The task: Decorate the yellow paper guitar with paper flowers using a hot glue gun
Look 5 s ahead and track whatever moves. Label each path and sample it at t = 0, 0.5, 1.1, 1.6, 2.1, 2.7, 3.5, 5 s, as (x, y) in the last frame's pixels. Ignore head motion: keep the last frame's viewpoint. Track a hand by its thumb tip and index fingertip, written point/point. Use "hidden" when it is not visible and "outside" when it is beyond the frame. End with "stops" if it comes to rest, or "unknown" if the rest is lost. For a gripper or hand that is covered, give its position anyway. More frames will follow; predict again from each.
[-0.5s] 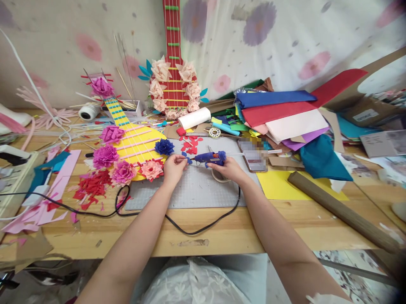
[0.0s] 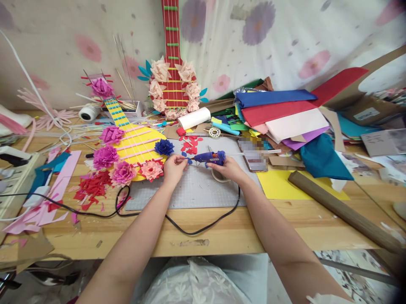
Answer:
blue hot glue gun: (212, 158) (212, 158) (230, 145) stops
small blue paper petal: (189, 160) (189, 160) (188, 158) (191, 154) (192, 152) (189, 154) (172, 150) hidden
left hand: (188, 159)/(185, 159) (189, 160)/(186, 159) (188, 158)/(184, 157) (191, 155)/(188, 152) (192, 155)/(190, 153) (169, 152)/(165, 126) (168, 148)/(168, 125) (164, 132)/(164, 118)
right hand: (207, 164)/(206, 160) (207, 164)/(206, 161) (221, 150)/(225, 152) (227, 154)/(237, 153) (191, 154)/(195, 152) (189, 154)/(195, 149) (173, 156)/(178, 150) (184, 150)/(188, 145)

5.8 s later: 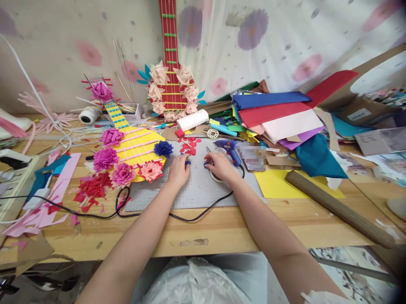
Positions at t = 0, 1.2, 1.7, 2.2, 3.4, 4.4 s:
left hand: (187, 165)/(190, 156) (151, 149)/(154, 131) (165, 155)/(170, 132) (163, 153)/(176, 133) (190, 166)/(196, 157) (194, 165)/(197, 155)
right hand: (206, 165)/(204, 160) (170, 155)/(174, 148) (172, 152)/(174, 147) (174, 152)/(176, 146) (208, 165)/(201, 152) (202, 155)/(209, 147)

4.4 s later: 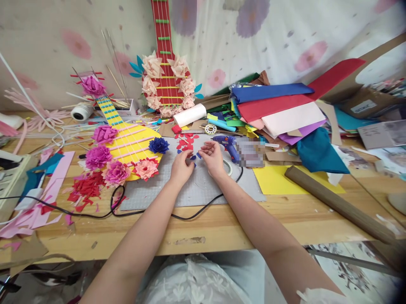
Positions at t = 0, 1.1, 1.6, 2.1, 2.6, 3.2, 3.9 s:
blue hot glue gun: (227, 143) (227, 143) (227, 143) (225, 142) (216, 151) stops
small blue paper petal: (199, 155) (195, 154) (188, 154) stops
left hand: (191, 163)/(194, 152) (195, 157)/(187, 149) (187, 155)/(179, 150) (188, 158)/(179, 151) (187, 157)/(177, 151) (188, 157)/(179, 151) (188, 158)/(181, 151)
right hand: (199, 151)/(207, 144) (196, 152)/(203, 146) (213, 159)/(218, 160) (218, 146)/(224, 148) (211, 158)/(214, 160) (209, 160)/(209, 156) (209, 159)/(209, 155)

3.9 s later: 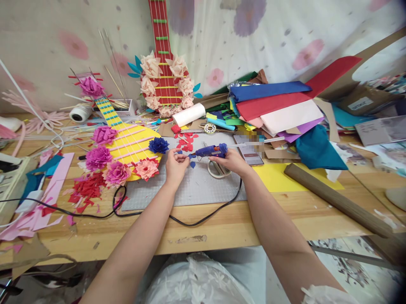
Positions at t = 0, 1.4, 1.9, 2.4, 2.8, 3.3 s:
blue hot glue gun: (213, 152) (224, 143) stops
small blue paper petal: (190, 156) (181, 153) (178, 148) (180, 149) (180, 153) (174, 155)
left hand: (188, 158)/(180, 151) (180, 151)/(173, 155) (176, 151)/(169, 155) (179, 153)/(174, 154) (175, 153)/(167, 128) (166, 151)/(168, 125)
right hand: (209, 158)/(208, 154) (200, 157)/(207, 157) (176, 149)/(180, 151) (181, 149)/(182, 151) (180, 153)/(184, 153) (173, 155)/(180, 150)

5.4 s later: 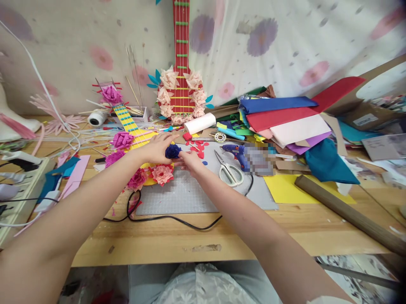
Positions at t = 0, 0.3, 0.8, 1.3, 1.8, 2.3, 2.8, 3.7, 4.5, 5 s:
blue hot glue gun: (237, 152) (237, 152) (237, 152) (237, 152) (237, 152) (237, 152) (237, 152) (237, 150) (227, 159) (227, 158)
left hand: (171, 161)/(179, 136) (175, 161)/(185, 136) (175, 161)/(188, 141) (174, 159)/(190, 142) (173, 148)/(188, 132) (198, 162)/(204, 153) (205, 168)/(199, 158) (204, 163)/(195, 159) stops

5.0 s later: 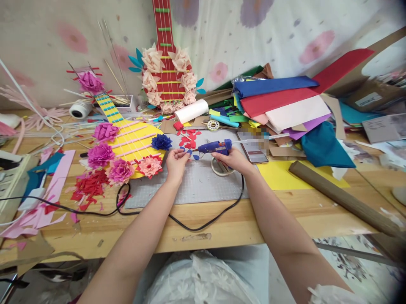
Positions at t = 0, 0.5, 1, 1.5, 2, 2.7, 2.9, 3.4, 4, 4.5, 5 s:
blue hot glue gun: (218, 147) (219, 147) (219, 147) (219, 147) (233, 138) (230, 139) stops
small blue paper petal: (190, 152) (191, 152) (192, 153) (192, 153) (192, 153) (191, 153) (192, 153) (191, 152) (190, 149) (192, 148) (172, 148)
left hand: (191, 152)/(183, 151) (191, 153)/(183, 151) (193, 154)/(185, 152) (193, 154)/(185, 152) (193, 153)/(185, 152) (192, 153)/(184, 152) (193, 153)/(184, 152) (192, 153)/(184, 152) (191, 151)/(186, 151) (172, 152)/(167, 124) (166, 143)/(162, 118)
right hand: (211, 154)/(218, 159) (211, 154)/(219, 159) (211, 154)/(219, 160) (212, 154)/(220, 160) (224, 141)/(227, 145) (252, 152)/(257, 142) (251, 153)/(254, 145) (240, 157)/(241, 156) (190, 147)/(195, 149) (191, 147)/(197, 143) (173, 152)/(178, 144)

